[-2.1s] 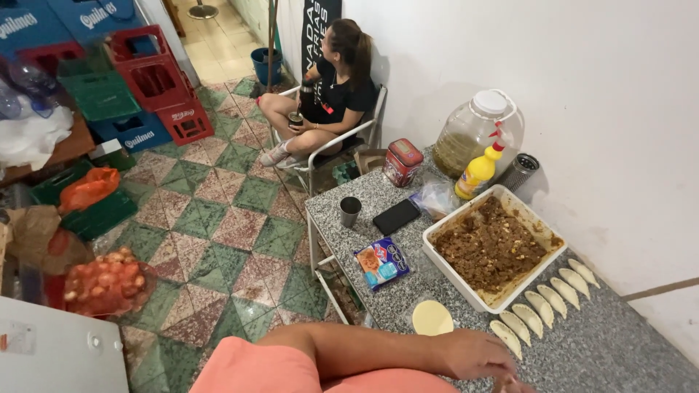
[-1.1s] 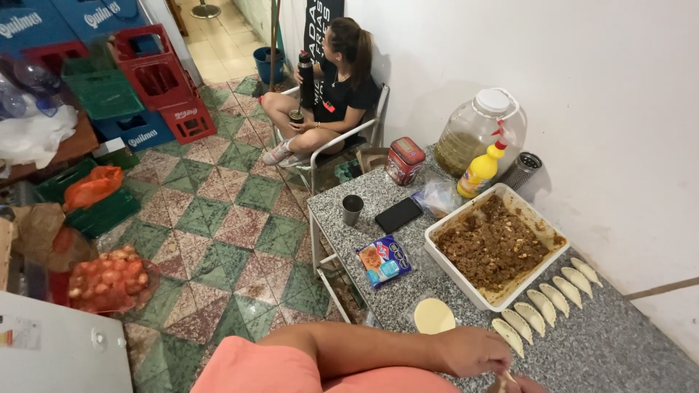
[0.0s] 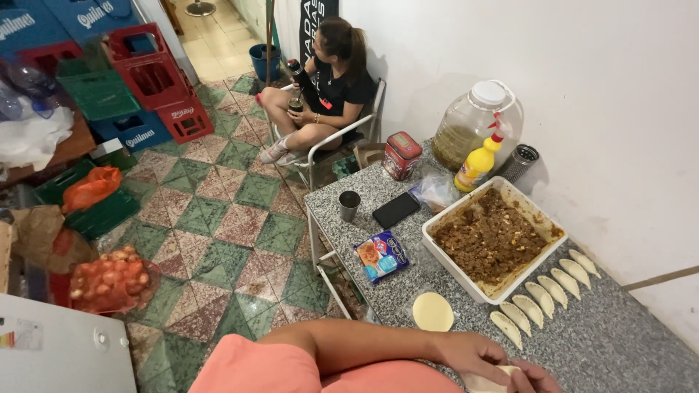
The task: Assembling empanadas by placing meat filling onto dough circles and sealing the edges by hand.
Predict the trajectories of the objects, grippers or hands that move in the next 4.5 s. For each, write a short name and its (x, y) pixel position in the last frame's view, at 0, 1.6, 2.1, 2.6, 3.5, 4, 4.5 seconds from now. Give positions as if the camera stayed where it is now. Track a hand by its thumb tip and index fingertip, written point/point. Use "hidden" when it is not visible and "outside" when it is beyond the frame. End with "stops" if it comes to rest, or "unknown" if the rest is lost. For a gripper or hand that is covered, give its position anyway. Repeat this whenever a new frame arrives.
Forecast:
crimped empanada: (488, 380) (486, 371) (485, 365) (489, 360) (500, 364) (504, 361) (501, 352)
left hand: (507, 378)/(497, 377) (505, 355)/(501, 359) (504, 348)/(499, 352) (502, 363)/(498, 357) (510, 378)/(501, 373) (510, 384)/(512, 371) (505, 374)/(507, 341)

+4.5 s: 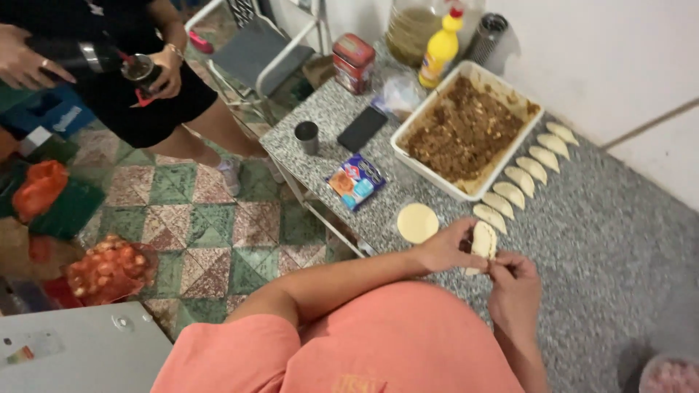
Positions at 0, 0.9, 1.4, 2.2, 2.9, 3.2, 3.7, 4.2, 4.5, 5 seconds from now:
crimped empanada: (483, 246) (472, 229) (468, 221) (473, 220) (468, 214) (468, 222) (457, 248) (485, 240) stops
left hand: (488, 265)/(487, 234) (475, 250)/(468, 211) (472, 245)/(462, 208) (474, 249)/(465, 206) (472, 235)/(460, 208) (463, 223)/(459, 210) (441, 238)/(442, 235) (328, 181)/(329, 168) (305, 141)/(322, 123) (333, 109)/(343, 96)
right hand: (492, 264)/(497, 261) (477, 248)/(485, 247) (474, 239)/(480, 240) (476, 240)/(488, 244) (471, 244)/(477, 242) (476, 244)/(491, 251) (459, 258)/(467, 249) (492, 244)/(508, 241) (471, 266)/(478, 256) (440, 279)/(452, 268)

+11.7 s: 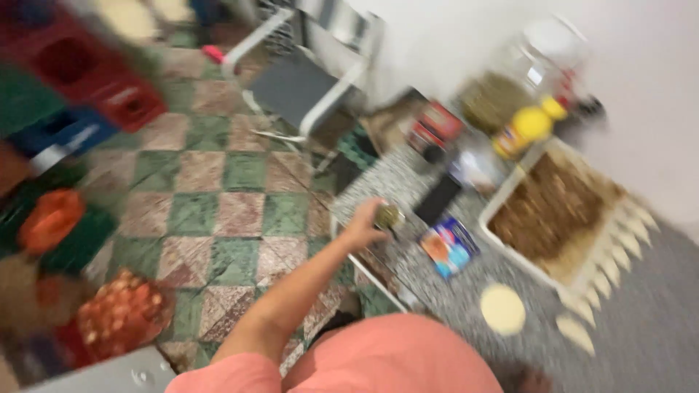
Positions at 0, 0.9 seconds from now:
left hand: (390, 238)/(386, 200) (369, 249)/(367, 232)
right hand: (504, 382)/(528, 364) (525, 385)/(542, 371)

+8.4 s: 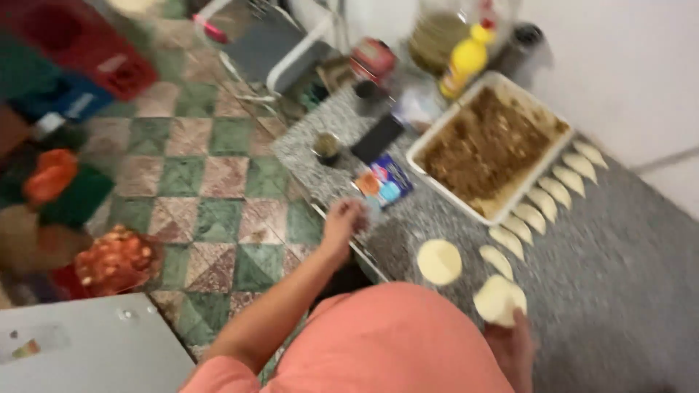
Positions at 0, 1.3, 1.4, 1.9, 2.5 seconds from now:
round dough disc: (500, 300) (449, 235) (445, 229) (382, 217) (373, 192)
clear plastic dough separator: (368, 213) (420, 199) stops
metal filling spoon: hidden hidden hidden (430, 174) (469, 186)
left hand: (359, 208)/(359, 208) (457, 215)/(467, 216) (454, 207)/(469, 212) (375, 190)/(399, 198) (367, 167)/(391, 175)
right hand: (518, 311)/(505, 298) (463, 242)/(455, 215) (458, 231)/(458, 204) (430, 208)/(445, 188) (483, 176)/(473, 185)

